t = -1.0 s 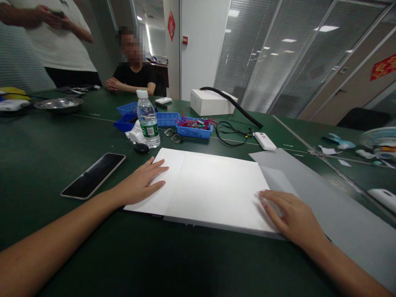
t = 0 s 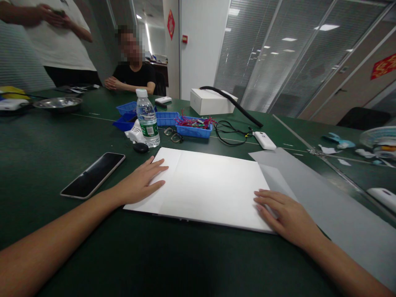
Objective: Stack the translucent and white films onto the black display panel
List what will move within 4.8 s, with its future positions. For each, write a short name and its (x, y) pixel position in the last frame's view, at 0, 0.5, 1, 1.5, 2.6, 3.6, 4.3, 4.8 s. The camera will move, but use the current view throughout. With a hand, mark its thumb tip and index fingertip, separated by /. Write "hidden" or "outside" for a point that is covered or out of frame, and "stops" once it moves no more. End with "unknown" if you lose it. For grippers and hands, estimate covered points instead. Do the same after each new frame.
translucent film sheet: (233, 189) (233, 189) (232, 189) (232, 190) (232, 190) (232, 190) (226, 193) (218, 196)
right hand: (260, 209)/(253, 201) (261, 208)/(254, 201) (261, 209)/(253, 201) (261, 209)/(254, 201) (261, 209)/(253, 201) (275, 192)/(283, 184) (268, 197)/(273, 185) (265, 198)/(268, 185)

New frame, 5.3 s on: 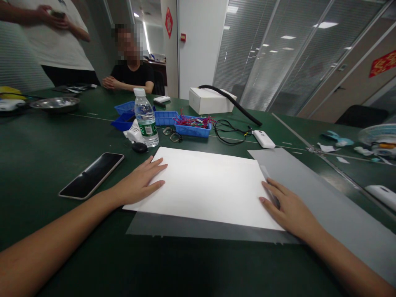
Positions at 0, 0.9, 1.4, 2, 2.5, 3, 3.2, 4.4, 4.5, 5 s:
translucent film sheet: (210, 196) (205, 199) (204, 198) (205, 198) (205, 196) (205, 188) stops
left hand: (165, 183)/(166, 166) (158, 178)/(167, 168) (157, 177)/(167, 169) (155, 243)/(186, 196) (157, 250)/(192, 205) (162, 226)/(186, 196) (163, 221)/(183, 194) (154, 220)/(177, 184) stops
right hand: (262, 198)/(262, 184) (262, 200)/(256, 188) (262, 202)/(256, 190) (258, 227)/(244, 206) (256, 229)/(243, 203) (256, 234)/(241, 211) (257, 231)/(242, 209) (259, 231)/(245, 207) stops

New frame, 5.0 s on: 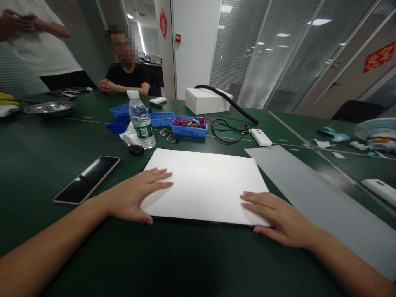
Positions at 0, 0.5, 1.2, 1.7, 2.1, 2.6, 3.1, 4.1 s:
left hand: (151, 224)/(173, 185) (160, 187)/(164, 170) stops
right hand: (256, 228)/(241, 206) (257, 228)/(243, 206) (256, 228)/(242, 203) (255, 227)/(242, 199) (254, 213)/(246, 187) (254, 223)/(244, 193) (255, 230)/(244, 194) (256, 221)/(246, 190)

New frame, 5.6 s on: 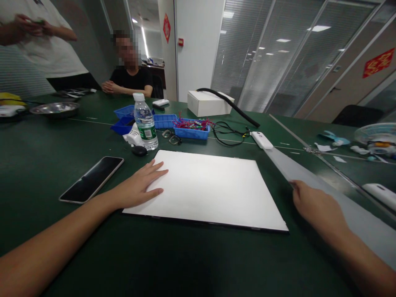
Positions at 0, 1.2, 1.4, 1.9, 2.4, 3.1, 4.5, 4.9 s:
frosted white film sheet: (334, 200) (325, 198) (322, 188) (299, 168) (240, 189) (225, 190) (206, 193) (206, 193)
right hand: (295, 188)/(292, 184) (307, 184)/(306, 179) (316, 182)/(315, 176) (306, 193)/(306, 175) (252, 227)/(234, 219) (261, 204)/(257, 198) (249, 235)/(233, 214) (253, 235)/(237, 211)

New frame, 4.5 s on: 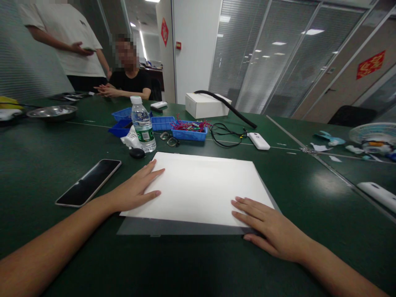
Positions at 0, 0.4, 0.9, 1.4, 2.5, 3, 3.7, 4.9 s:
right hand: (247, 236)/(231, 215) (251, 236)/(234, 212) (251, 238)/(234, 213) (249, 234)/(233, 213) (249, 234)/(233, 212) (248, 233)/(235, 210) (254, 203)/(255, 187) (265, 192)/(270, 181)

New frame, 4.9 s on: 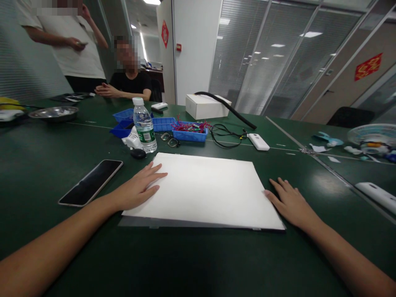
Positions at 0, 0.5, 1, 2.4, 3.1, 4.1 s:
left hand: (160, 186)/(166, 174) (160, 186)/(166, 175) (161, 221)/(178, 191) (151, 222)/(171, 191) (151, 180)/(160, 165) (161, 183)/(159, 164)
right hand: (265, 192)/(270, 181) (260, 195)/(260, 181) (254, 230)/(240, 202) (252, 231)/(238, 205) (267, 191)/(265, 177) (259, 196)/(259, 181)

